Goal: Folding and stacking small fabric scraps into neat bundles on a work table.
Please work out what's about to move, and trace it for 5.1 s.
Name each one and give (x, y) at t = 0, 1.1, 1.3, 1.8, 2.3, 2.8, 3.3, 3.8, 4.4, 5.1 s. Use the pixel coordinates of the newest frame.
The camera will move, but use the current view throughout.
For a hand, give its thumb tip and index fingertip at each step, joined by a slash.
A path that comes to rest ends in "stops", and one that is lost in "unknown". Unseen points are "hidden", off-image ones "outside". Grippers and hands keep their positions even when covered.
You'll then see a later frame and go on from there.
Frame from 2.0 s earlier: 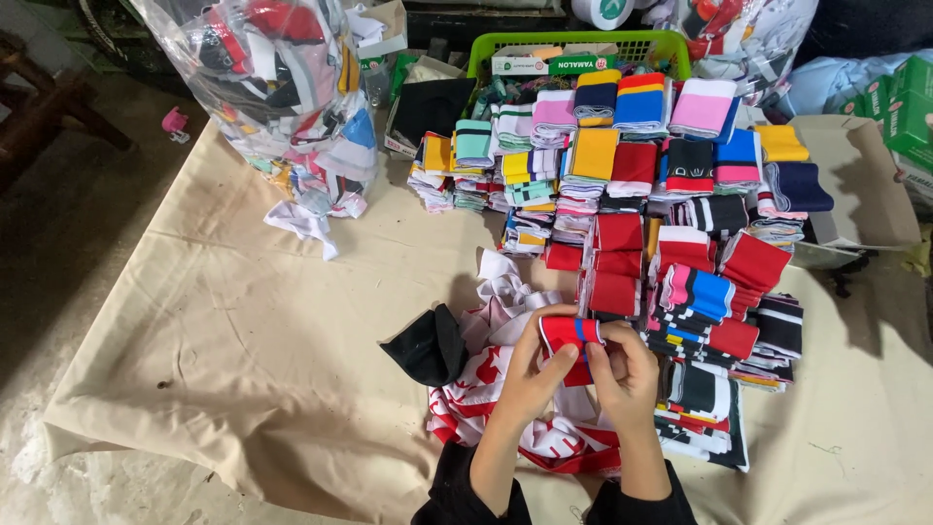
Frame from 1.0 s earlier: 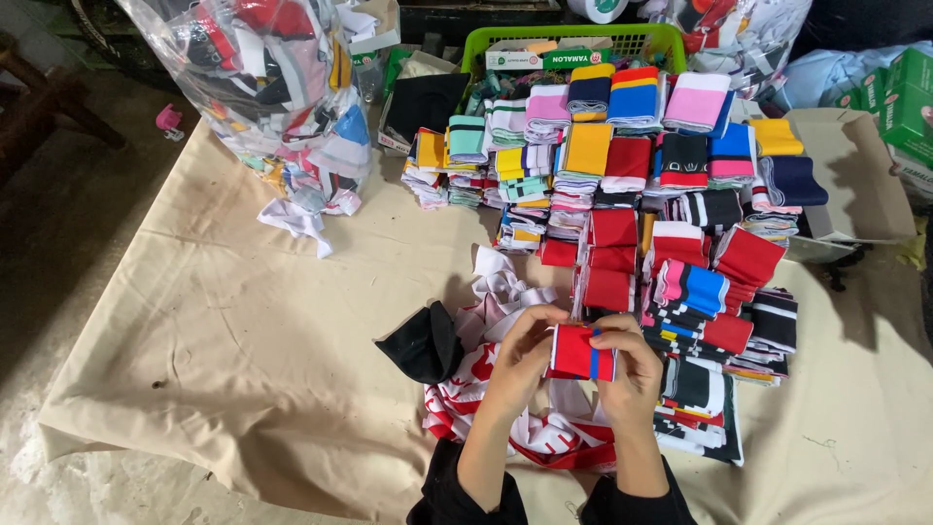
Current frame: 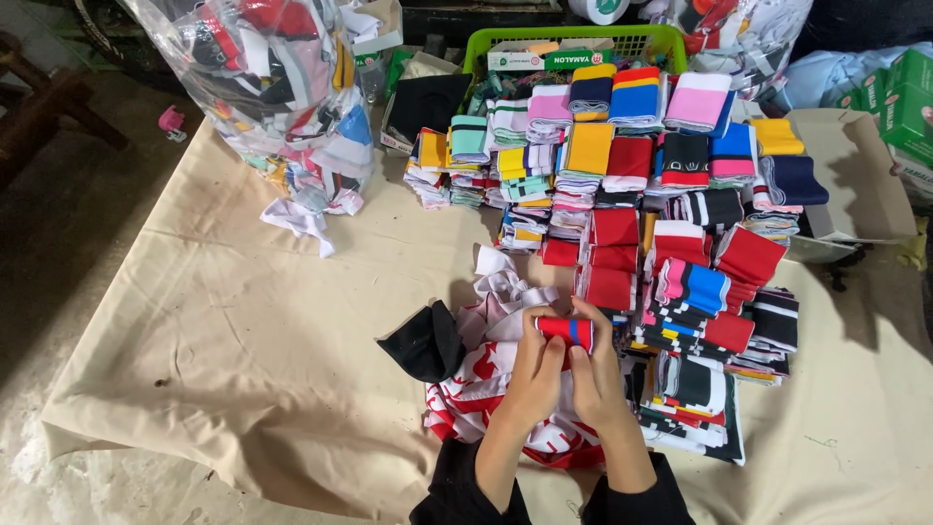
red fabric strip with blue stripe: (566, 331) (568, 347) (574, 341) (563, 322) (571, 314) (563, 317) (569, 345) (592, 337) (583, 336) (580, 331)
left hand: (553, 333)/(560, 322) (550, 322)/(564, 311) (547, 327)/(573, 305) (562, 325)/(556, 295) (565, 326)/(555, 297) (562, 325)/(549, 303) (522, 313)/(532, 308) (579, 350)/(559, 338) (573, 336)/(568, 330) (573, 337)/(567, 345)
right hand: (578, 343)/(574, 301) (597, 344)/(586, 327) (612, 337)/(582, 338) (574, 338)/(579, 307) (578, 337)/(597, 298) (555, 347)/(596, 303) (600, 342)/(601, 323) (614, 334)/(627, 325) (597, 344)/(609, 325) (604, 338)/(603, 325)

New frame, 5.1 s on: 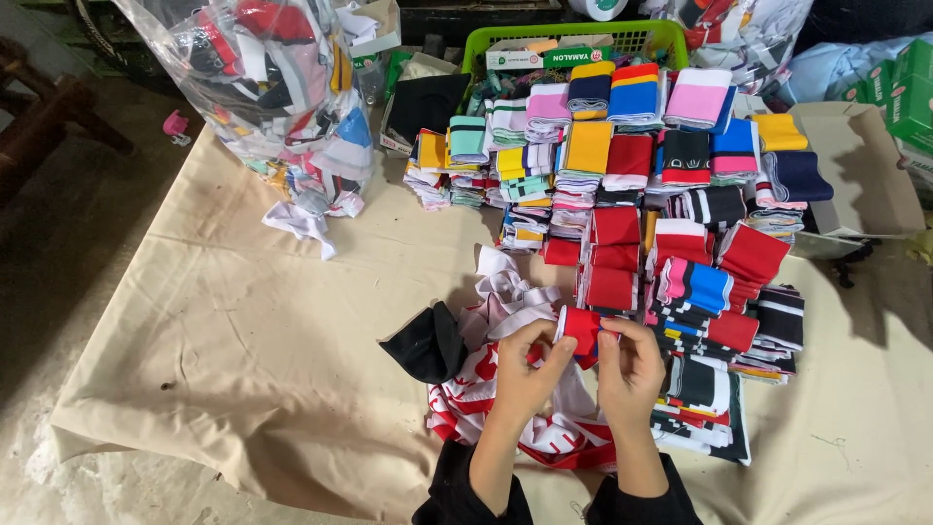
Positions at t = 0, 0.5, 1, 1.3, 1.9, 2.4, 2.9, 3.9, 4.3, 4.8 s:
red fabric strip with blue stripe: (582, 331) (576, 335) (565, 326) (566, 330) (571, 332) (577, 329) (566, 329) stops
left hand: (573, 337)/(568, 346) (565, 331)/(567, 324) (550, 323)/(559, 314) (562, 328)/(564, 318) (565, 329)/(564, 319) (574, 342)/(560, 324) (554, 327)/(542, 328) (555, 332)/(548, 334) (553, 335)/(554, 330) (560, 334)/(555, 326)
right hand: (606, 338)/(605, 325) (568, 351)/(592, 311) (574, 343)/(590, 320) (587, 337)/(592, 322) (593, 339)/(599, 326) (585, 343)/(602, 318) (584, 337)/(589, 321) (565, 350)/(601, 347) (575, 343)/(581, 332) (564, 350)/(589, 325)

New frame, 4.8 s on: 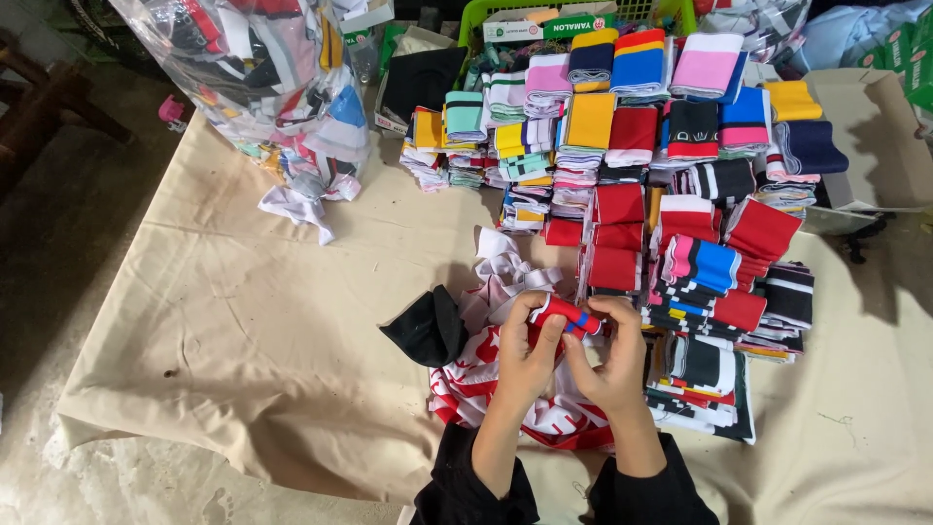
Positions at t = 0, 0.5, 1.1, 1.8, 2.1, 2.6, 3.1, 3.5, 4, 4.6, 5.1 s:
red fabric strip with blue stripe: (566, 315) (565, 319) (572, 314) (577, 320) (580, 321) (581, 333) (577, 329) (564, 318) (564, 312) (579, 326) (563, 315)
left hand: (564, 314)/(559, 307) (568, 310)/(564, 302) (566, 313)/(559, 297) (567, 313)/(565, 301) (567, 314)/(564, 306) (573, 319)/(557, 283) (544, 292)/(571, 292) (545, 306)/(560, 305) (555, 313)/(557, 303) (549, 315)/(553, 282) (559, 314)/(536, 273)
right hand: (568, 331)/(594, 304) (557, 329)/(590, 316) (581, 317)/(582, 306) (589, 321)/(592, 305) (591, 324)/(591, 306) (596, 321)/(583, 311) (602, 318)/(577, 313) (598, 333)/(593, 281) (577, 324)/(601, 269) (591, 320)/(578, 312) (580, 327)/(585, 290)

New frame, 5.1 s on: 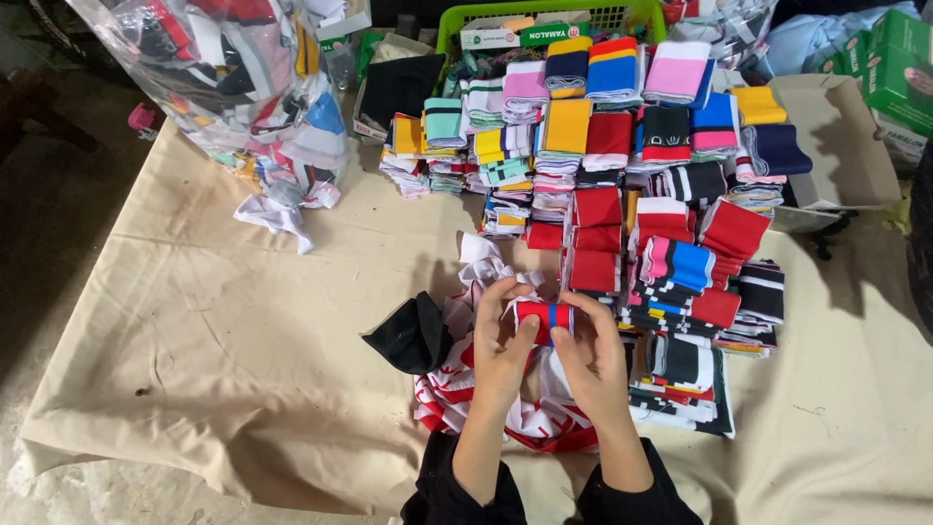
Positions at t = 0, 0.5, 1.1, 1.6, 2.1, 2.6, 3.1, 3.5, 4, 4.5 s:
red fabric strip with blue stripe: (542, 319) (531, 312) (525, 318) (534, 366) (595, 376) (605, 379) (680, 354) stops
red, white and pink fabric strip: hidden hidden hidden hidden hidden hidden hidden hidden (498, 336) (544, 341)
left hand: (538, 318)/(515, 278) (538, 307)/(538, 307) (519, 300)/(521, 322) (518, 307)/(519, 290) (491, 336)/(495, 303) (521, 359)/(529, 328) (538, 338)/(523, 312) (530, 315)/(528, 295) (439, 319)/(443, 310) (417, 324)/(413, 320)
right hand: (558, 330)/(563, 293) (559, 322)/(568, 295) (542, 334)/(545, 314) (552, 377)/(555, 369) (605, 396)/(617, 381) (620, 403)/(639, 381) (709, 360)/(723, 361) (721, 365)/(723, 361) (516, 355)/(533, 326) (584, 374)/(591, 382)

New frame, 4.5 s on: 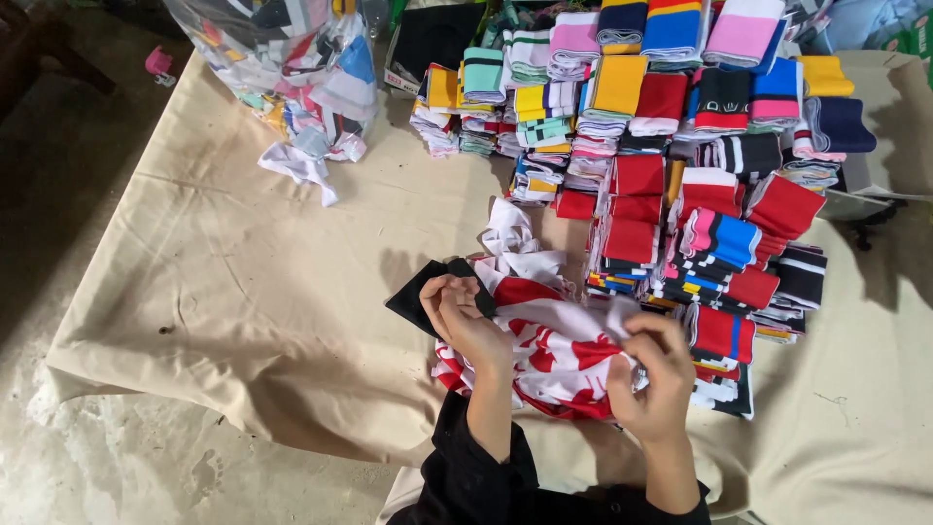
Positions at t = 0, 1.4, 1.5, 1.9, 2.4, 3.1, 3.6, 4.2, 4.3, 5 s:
red, white and pink fabric strip: (576, 316) (549, 253) (555, 266) (561, 345) (608, 375) (560, 302) (558, 286) (547, 287) (547, 287) (548, 302)
left hand: (445, 291)/(442, 287) (498, 265)/(542, 254) (495, 262)/(545, 256) (514, 265)/(518, 249) (505, 267)/(500, 248) (531, 262)/(536, 241) (549, 270)/(541, 243) (537, 264)/(536, 249) (538, 264)/(534, 248) (531, 272)/(532, 263)
right hand: (616, 353)/(621, 361) (564, 266)/(554, 267) (569, 271)/(559, 277) (633, 388)/(622, 399) unknown

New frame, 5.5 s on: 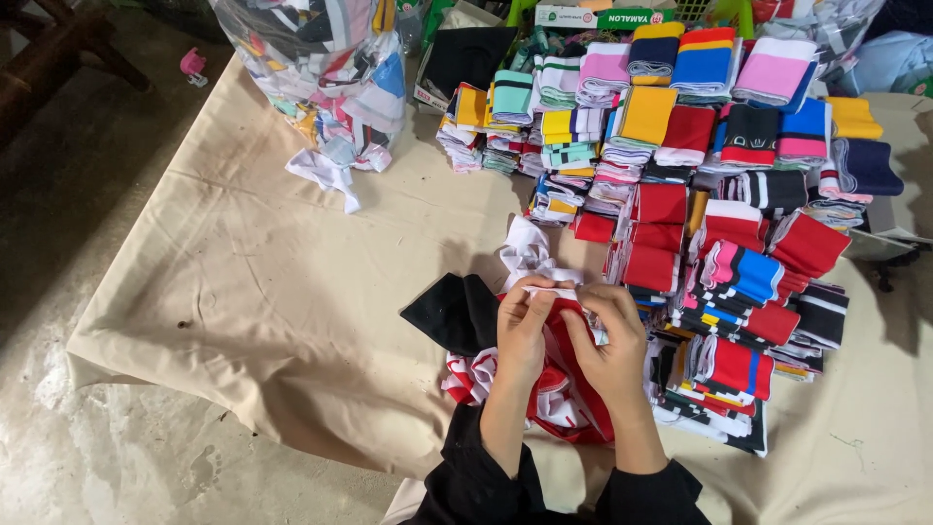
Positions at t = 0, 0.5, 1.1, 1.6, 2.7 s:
red, white and pink fabric strip: (561, 324) (578, 328) (578, 320) (596, 331) (583, 318)
left hand: (549, 291)/(555, 284) (546, 278)/(574, 272) (576, 292)/(574, 284) (581, 312)/(592, 284) (573, 303)/(580, 299)
right hand: (565, 308)/(571, 303) (590, 307)/(583, 300) (592, 308)/(591, 291) (621, 318)/(602, 330) (592, 323)/(589, 305)

